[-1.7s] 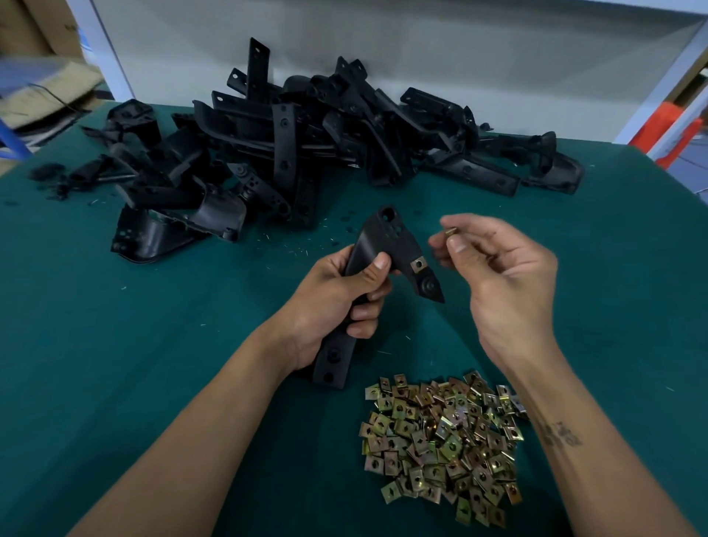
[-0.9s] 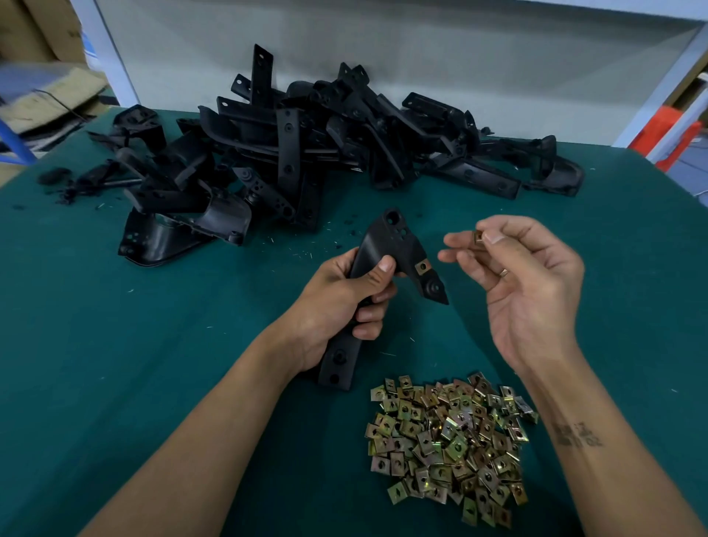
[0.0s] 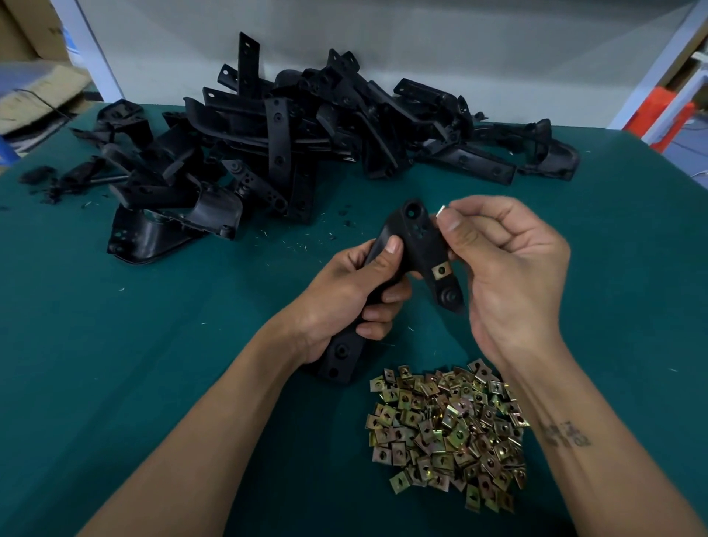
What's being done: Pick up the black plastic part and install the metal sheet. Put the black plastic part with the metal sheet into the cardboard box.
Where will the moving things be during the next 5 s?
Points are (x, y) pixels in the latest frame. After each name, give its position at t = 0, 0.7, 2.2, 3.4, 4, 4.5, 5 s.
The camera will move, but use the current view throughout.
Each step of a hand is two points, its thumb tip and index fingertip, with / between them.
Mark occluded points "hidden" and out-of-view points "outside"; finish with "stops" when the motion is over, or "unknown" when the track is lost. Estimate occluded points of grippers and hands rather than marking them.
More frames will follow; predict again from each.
black plastic angled bracket: (378, 266) (380, 265) (364, 263) outside outside hidden hidden
small brass metal clip: (440, 211) (437, 220) (397, 223) outside hidden hidden hidden
black plastic angled bracket: (473, 162) (473, 162) (473, 162) (473, 162) (473, 162) (473, 162) (458, 163)
left hand: (401, 242)/(414, 273) (404, 240)/(416, 276) (386, 237)/(389, 272) outside outside (423, 265)/(440, 247) (392, 238)/(400, 257)
right hand: (440, 216)/(454, 208) (438, 225)/(451, 221) (390, 252)/(399, 222) outside outside (608, 309)/(595, 292) (482, 197)/(472, 185)

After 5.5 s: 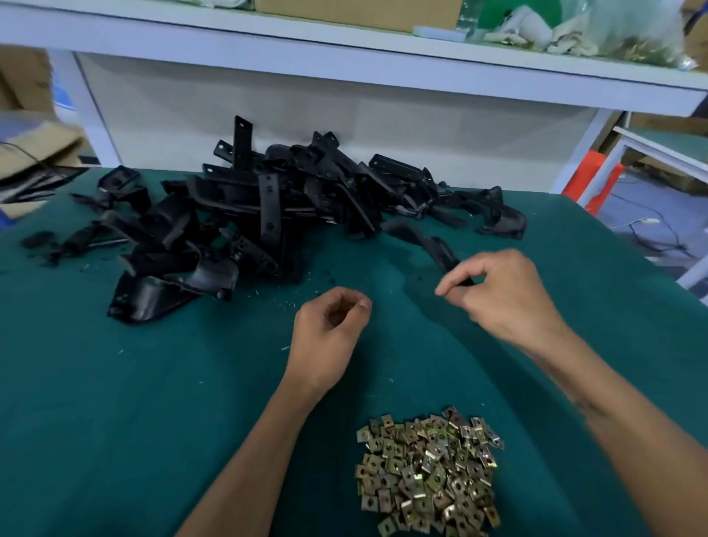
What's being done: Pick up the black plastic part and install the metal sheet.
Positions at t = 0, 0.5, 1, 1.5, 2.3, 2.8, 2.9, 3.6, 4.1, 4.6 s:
black plastic angled bracket: (436, 250) (346, 290) (293, 263) (354, 315) (366, 328) (369, 326) (367, 324) (366, 324) (368, 321) (343, 297)
small brass metal clip: hidden hidden hidden (399, 360) (427, 299) (427, 299) (412, 306) (407, 313) (405, 326) (366, 286)
left hand: (365, 299)/(372, 310) (324, 275)/(354, 270) (297, 261)/(320, 313) (388, 325)/(344, 340) (394, 334)/(353, 338) (381, 333)/(353, 338) (378, 328)/(353, 337) (384, 331)/(355, 343) (385, 329)/(358, 335) (354, 302)/(331, 337)
right hand: (448, 290)/(435, 291) (358, 341)/(365, 343) (369, 431)/(362, 424) (402, 364)/(410, 361) (434, 301)/(431, 294) (432, 303)/(438, 291) (417, 309)/(427, 294) (408, 315)/(411, 308) (436, 300)/(409, 316) (335, 439)/(342, 424)

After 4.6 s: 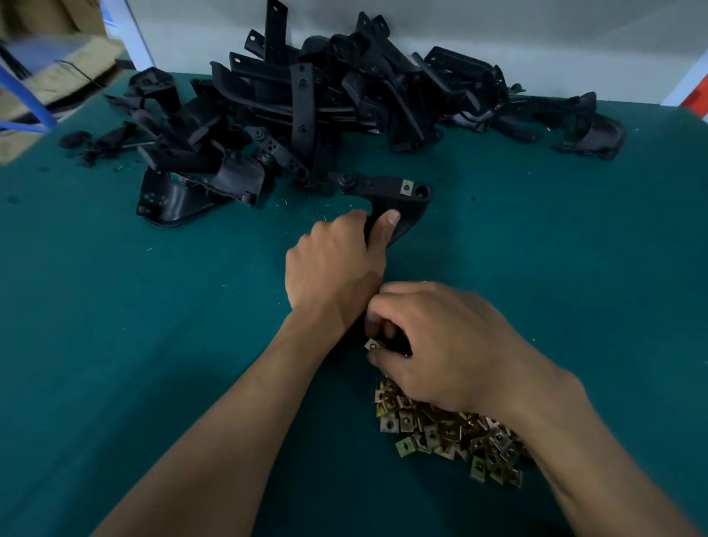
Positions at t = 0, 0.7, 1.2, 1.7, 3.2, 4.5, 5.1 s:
black plastic angled bracket: (382, 213) (388, 210) (387, 212) (391, 213) (427, 250) (431, 262) (407, 241)
small brass metal clip: (373, 345) (395, 312) (412, 303) (428, 272) (455, 215) (442, 239) (411, 218)
left hand: (392, 206)/(363, 246) (397, 209)/(362, 251) (399, 212)/(366, 249) (400, 213)/(369, 249) (444, 255)/(422, 250) (407, 256)/(387, 267) (403, 235)/(386, 253)
right hand: (358, 346)/(366, 333) (399, 307)/(390, 316) (412, 306)/(409, 297) (418, 288)/(418, 268) (450, 219)/(446, 212) (478, 220)/(441, 230) (423, 231)/(416, 200)

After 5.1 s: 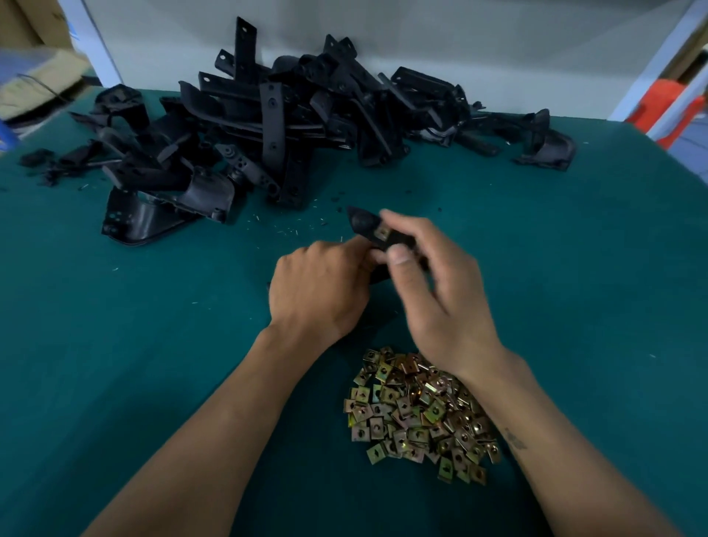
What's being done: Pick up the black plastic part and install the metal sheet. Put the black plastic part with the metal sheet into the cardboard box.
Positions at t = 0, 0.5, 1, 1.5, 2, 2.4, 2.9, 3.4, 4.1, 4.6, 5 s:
black plastic angled bracket: (378, 255) (515, 247) outside outside hidden hidden hidden hidden hidden hidden hidden
small brass metal clip: (383, 231) (506, 195) hidden hidden hidden hidden hidden hidden hidden hidden hidden
black plastic angled bracket: (425, 85) (425, 85) (425, 85) (425, 85) (425, 85) (425, 85) (459, 99) (428, 111) (296, 222) (324, 243) (326, 242)
small brass metal clip: hidden hidden hidden hidden hidden hidden hidden hidden (354, 340) (352, 344) (364, 322)
left hand: (374, 248)/(359, 266) (514, 231)/(499, 282) outside outside (514, 329)/(550, 346) (376, 238)/(398, 256) (371, 230)/(391, 247) (366, 183)/(411, 194) (290, 185)/(290, 194) (333, 209)/(334, 218) (337, 208)/(338, 218)
right hand: (392, 245)/(385, 215) (533, 235)/(548, 207) outside outside (676, 393)/(665, 376) (444, 179)/(431, 159) (473, 121)/(478, 96) (467, 162)/(451, 131) (381, 323)/(376, 310) (346, 352)/(347, 331) (364, 327)/(366, 326)

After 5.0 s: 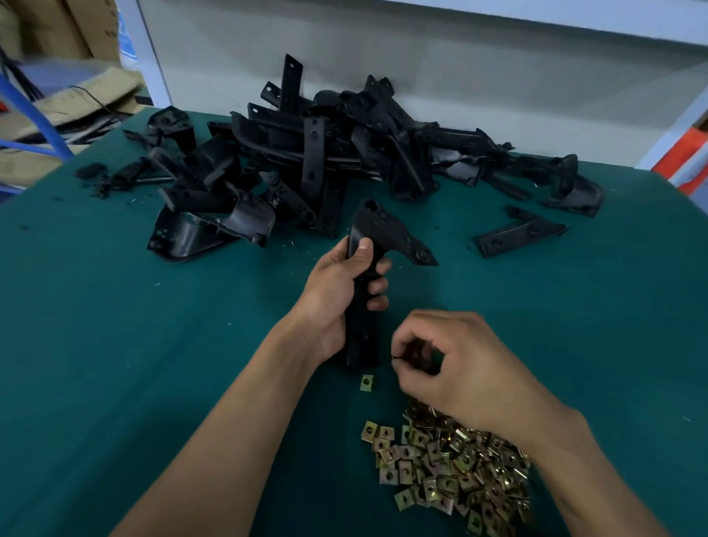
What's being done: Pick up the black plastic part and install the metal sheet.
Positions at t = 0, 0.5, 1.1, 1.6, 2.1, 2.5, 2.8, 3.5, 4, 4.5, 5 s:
black plastic angled bracket: (363, 277) (384, 288) (391, 290) (390, 289) (391, 289) (390, 288) (392, 288) (390, 287) (385, 286) (360, 264) (369, 266)
small brass metal clip: (396, 358) (487, 262) (468, 266) (469, 273) (471, 267) (468, 268) (469, 266) (463, 269) (439, 269) (385, 216) (423, 241)
small brass metal clip: hidden (414, 373) (414, 373) (414, 373) (414, 373) (414, 373) (414, 373) (414, 373) (414, 373) (410, 371) (429, 339)
left hand: (372, 242)/(373, 253) (406, 256)/(407, 259) (414, 264)/(415, 275) (421, 266)/(419, 273) (423, 267)/(418, 269) (421, 268)/(413, 276) (423, 267)/(416, 275) (423, 267)/(419, 273) (414, 262)/(411, 271) (362, 229)/(366, 247) (389, 238)/(379, 255)
right hand: (394, 362)/(398, 361) (482, 265)/(486, 251) (476, 278)/(482, 261) (470, 276)/(481, 249) (472, 275)/(486, 251) (469, 274)/(481, 264) (469, 272)/(480, 263) (466, 276)/(474, 263) (475, 281)/(454, 266) (401, 376)/(418, 365) (422, 342)/(429, 338)

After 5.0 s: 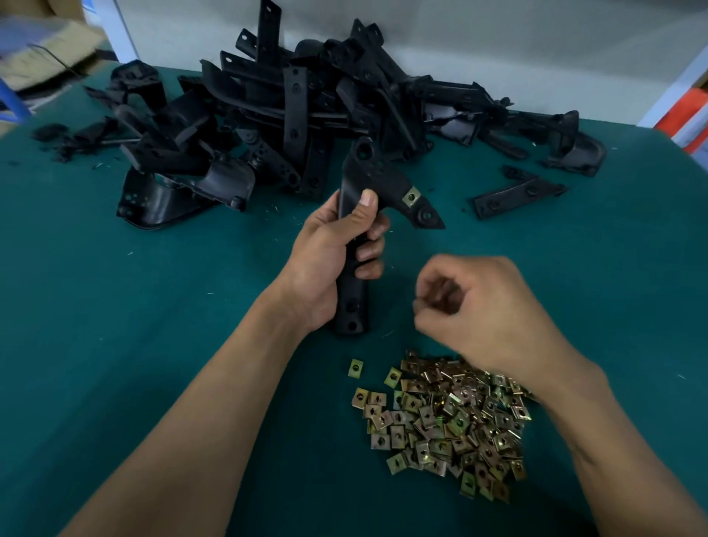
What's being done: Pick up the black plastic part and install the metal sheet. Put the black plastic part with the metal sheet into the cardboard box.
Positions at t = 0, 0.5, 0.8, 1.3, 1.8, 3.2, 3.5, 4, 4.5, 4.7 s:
black plastic angled bracket: (355, 230) (386, 250) (393, 250) (402, 252) (404, 252) (371, 234) (385, 247) outside outside outside
small brass metal clip: (412, 197) (454, 240) (464, 249) (475, 261) (479, 259) (418, 186) (432, 182) (573, 498) outside outside
small brass metal clip: (418, 303) (488, 204) (490, 192) (483, 201) (485, 204) (382, 157) (392, 155) (559, 477) outside outside
left hand: (375, 196)/(364, 215) (414, 232)/(416, 228) (422, 237)/(423, 238) (431, 243)/(426, 246) (433, 245)/(428, 248) (371, 197)/(390, 208) (366, 204)/(424, 210) outside outside outside
right hand: (411, 307)/(418, 303) (484, 214)/(495, 198) (487, 208)/(504, 194) (492, 215)/(497, 203) (481, 213)/(493, 218) (434, 251)/(418, 259) (387, 247)/(388, 222) outside outside outside

